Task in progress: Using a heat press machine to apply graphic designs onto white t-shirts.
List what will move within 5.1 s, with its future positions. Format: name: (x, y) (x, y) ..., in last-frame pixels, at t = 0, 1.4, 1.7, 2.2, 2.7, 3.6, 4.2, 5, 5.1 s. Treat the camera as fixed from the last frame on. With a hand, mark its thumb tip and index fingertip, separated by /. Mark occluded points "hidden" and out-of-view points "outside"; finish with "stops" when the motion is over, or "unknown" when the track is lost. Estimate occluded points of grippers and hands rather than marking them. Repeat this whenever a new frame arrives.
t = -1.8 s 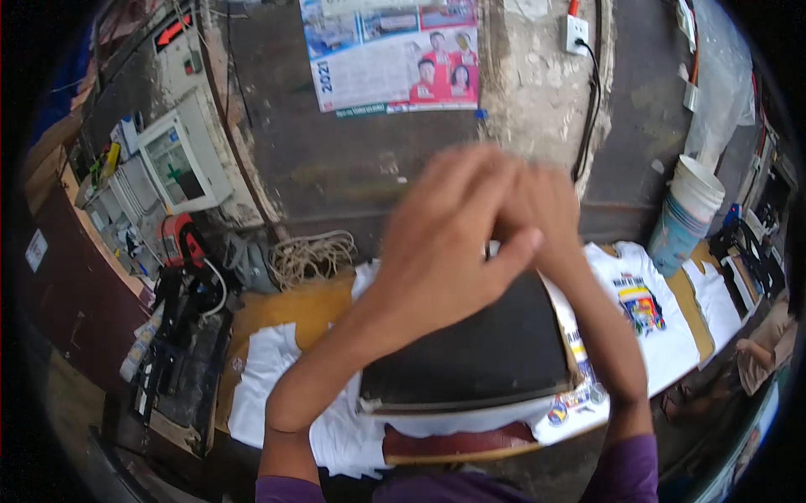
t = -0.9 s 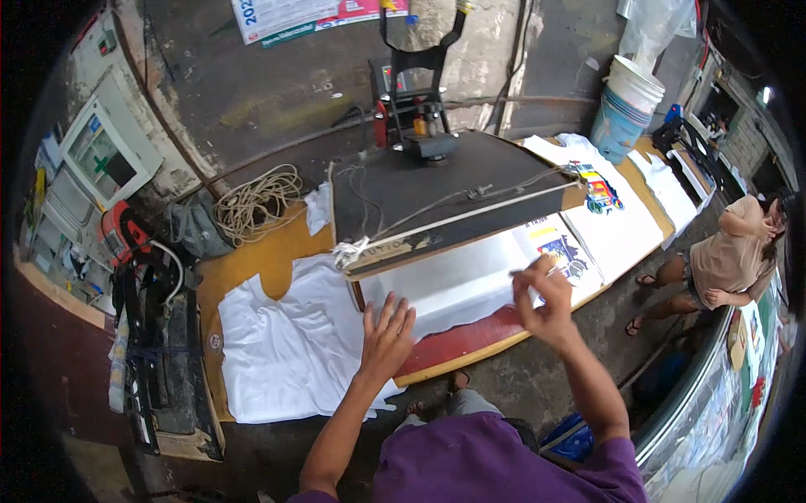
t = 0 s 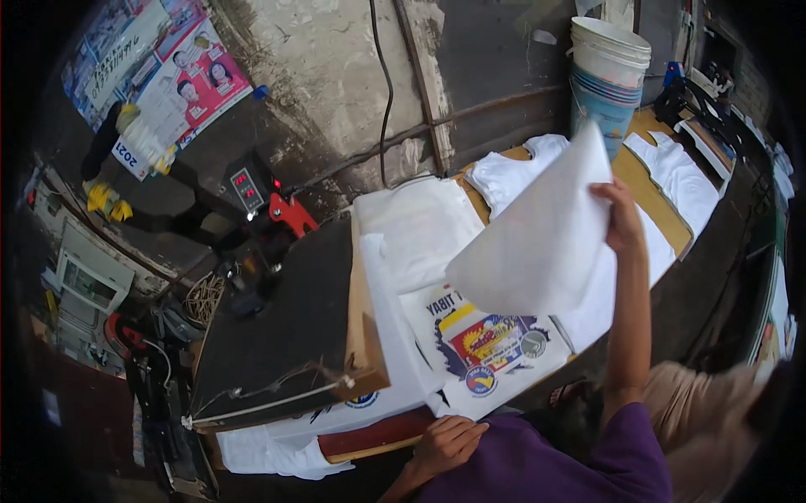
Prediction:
white transfer sheet with faded print: (542, 239) (422, 229) stops
white printed t-shirt: (384, 358) (384, 358) (378, 363) (363, 386) (535, 321) (637, 127) (615, 201) (602, 236) (599, 239)
left hand: (476, 435)/(484, 426) (471, 421)/(472, 413) (269, 460)/(262, 450) (253, 440)/(256, 426) (302, 479)/(282, 450) (544, 125)/(508, 107) (555, 282)/(536, 262) (556, 349)/(545, 326) (559, 351)/(546, 326)
right hand: (589, 189)/(579, 179) (412, 292)/(409, 294) (431, 345)/(421, 358) (445, 372)/(434, 363) (664, 236)/(653, 215) (669, 84)/(657, 72) (657, 199)/(648, 184) (662, 250)/(655, 238) (662, 255)/(653, 238)

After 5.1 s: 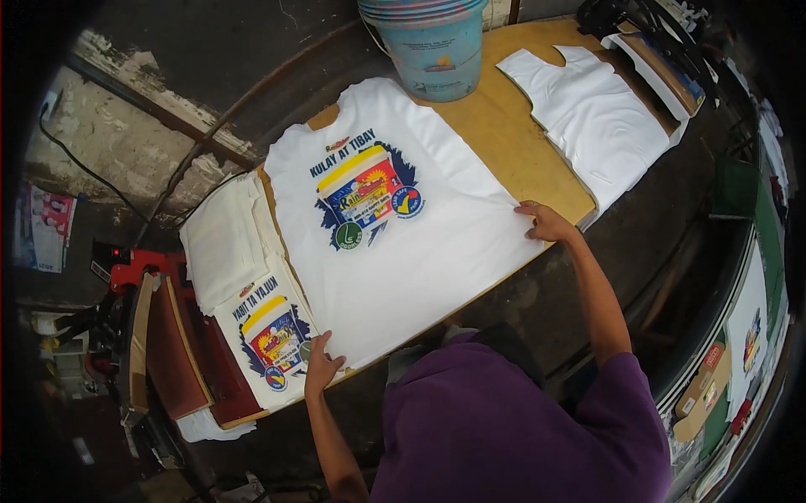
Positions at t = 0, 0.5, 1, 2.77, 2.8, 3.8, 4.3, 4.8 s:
white printed t-shirt: (388, 233) (386, 228) (384, 220) (380, 196) (378, 196) (370, 222) stops
left hand: (344, 359)/(331, 333) (351, 364)/(338, 338) (357, 366)/(339, 339) (404, 120)/(393, 100) (403, 121)/(390, 100) (371, 316)/(343, 299) (363, 389)/(349, 376) (400, 469)/(395, 462)
right hand: (528, 237)/(515, 211) (534, 237)/(516, 212) (526, 243)/(516, 215) (494, 256)/(494, 249) (493, 255)/(493, 248) (464, 221)/(469, 190) (416, 263)/(411, 231) (361, 389)/(342, 372)

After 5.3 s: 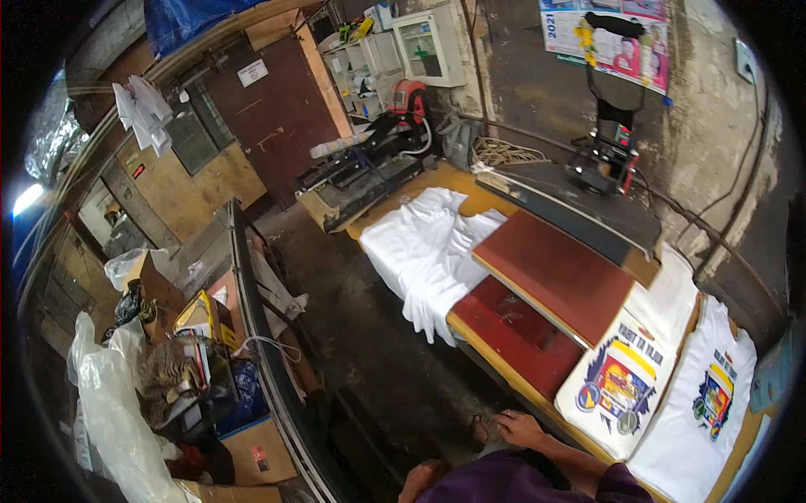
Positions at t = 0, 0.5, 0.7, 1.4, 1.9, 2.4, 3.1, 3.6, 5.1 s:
plain white t-shirt: (435, 270) (435, 270) (436, 260) (397, 220) (372, 240) (409, 332) (450, 377) (470, 355) (478, 319)
left hand: (441, 472)/(446, 463) (415, 389)/(419, 384) (388, 355)/(393, 351) (387, 237)/(388, 222) (396, 287)/(407, 288) (452, 308)/(454, 306) (441, 347)/(451, 348) (402, 303)/(410, 300) (417, 262)/(428, 249)
right hand: (501, 427)/(495, 417) (437, 319)/(437, 308) (453, 268)/(453, 268) (416, 222)/(419, 222) (463, 231)/(465, 236) (479, 388)/(489, 384) (503, 389)/(510, 403) (562, 448)/(572, 432) (619, 388)/(637, 377)

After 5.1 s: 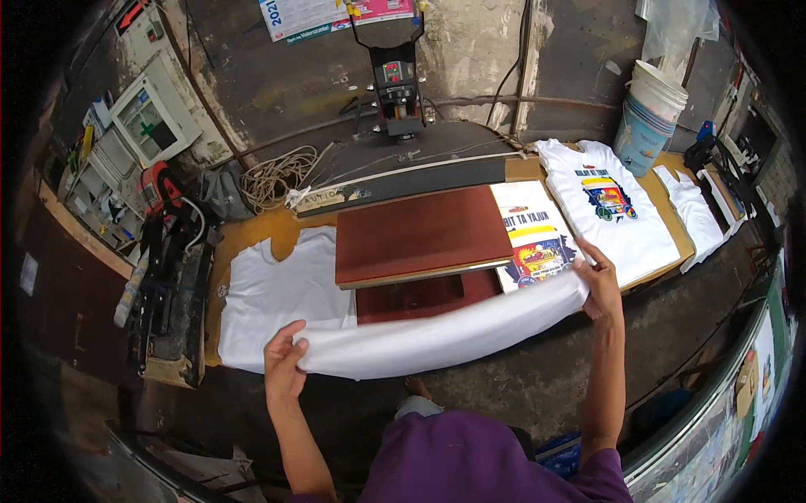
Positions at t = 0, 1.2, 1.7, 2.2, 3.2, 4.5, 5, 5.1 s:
plain white t-shirt: (443, 337) (444, 358) (441, 341) (420, 282) (424, 279) (423, 282) (426, 267) (424, 268)
left hand: (307, 342)/(303, 322) (307, 375)/(306, 354) (323, 373)/(298, 318) (314, 201)/(316, 184) (326, 243)/(336, 244) (321, 261)/(313, 235) (312, 252)/(308, 244) (302, 261)/(302, 246)
right hand: (572, 262)/(572, 242) (577, 321)/(575, 299) (572, 317)/(571, 266) (512, 160)/(509, 154) (504, 209)/(497, 211) (513, 213)/(502, 210) (526, 229)/(518, 205) (525, 230)/(517, 205)

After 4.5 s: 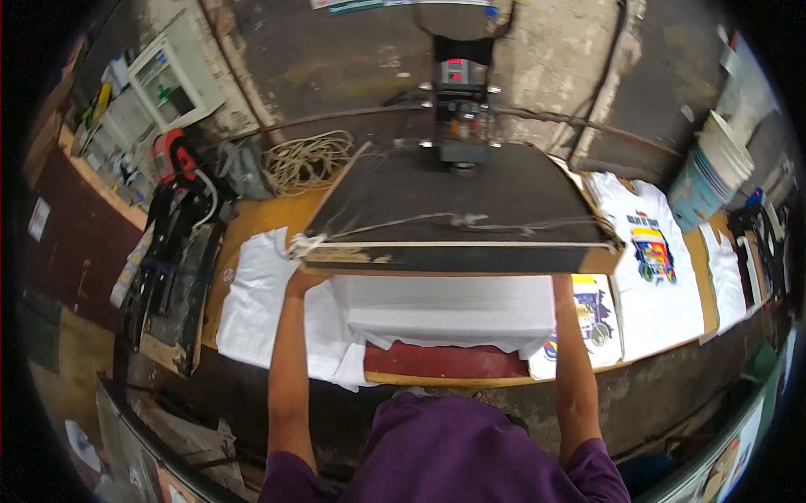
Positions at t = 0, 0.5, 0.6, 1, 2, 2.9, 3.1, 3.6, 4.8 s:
plain white t-shirt: (443, 308) (461, 300) (458, 299) (450, 315) (424, 265) (449, 285) stops
transfer sheet with colorful mirrored graphic: (589, 314) (589, 314) (589, 314) (589, 314) (589, 314) (589, 314) (589, 314) (576, 308) (564, 301)
left hand: (337, 271)/(332, 240) (327, 262)/(325, 252) (316, 266)/(318, 249) (331, 285)/(336, 280) (369, 160)/(390, 156) (362, 382)/(382, 374) (546, 389)/(555, 376) (554, 346)/(557, 325) (552, 347)/(551, 329)
right hand: (557, 259)/(546, 251) (570, 288)/(566, 256) (568, 289)/(566, 256) (572, 295)/(574, 267) (603, 340)/(603, 337) (580, 327)/(584, 321) (593, 312)/(596, 308) (581, 272)/(587, 257) (556, 239)/(558, 222)

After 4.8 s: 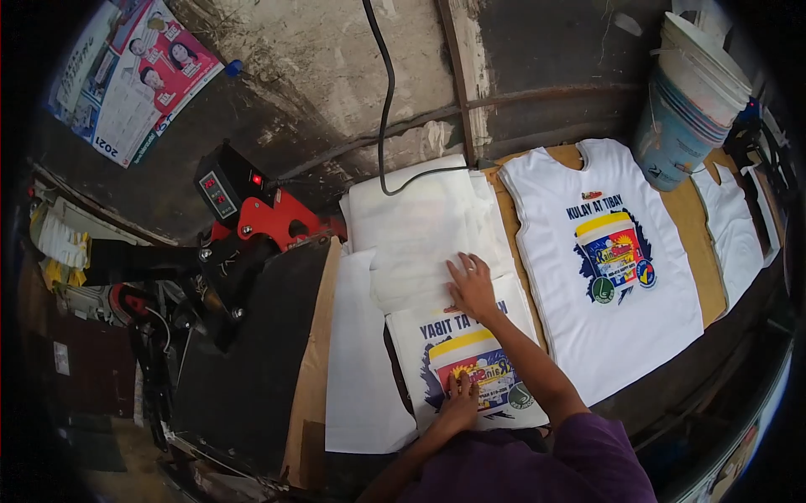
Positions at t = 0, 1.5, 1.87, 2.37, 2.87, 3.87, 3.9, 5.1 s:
transfer sheet with colorful mirrored graphic: (469, 365) (500, 455) outside outside (324, 482) (310, 371) (311, 368) (290, 403)
left hand: (470, 406)/(473, 383) (496, 463)/(507, 436) outside/(371, 490) outside (291, 492)/(281, 480) (263, 383)/(255, 357) (263, 382)/(255, 357) (295, 442)/(276, 427)
right hand: (452, 287)/(451, 265) (563, 454)/(541, 441) outside/(522, 485) outside (397, 498)/(391, 479) (367, 381)/(360, 352) (369, 379)/(361, 349) (362, 443)/(358, 427)

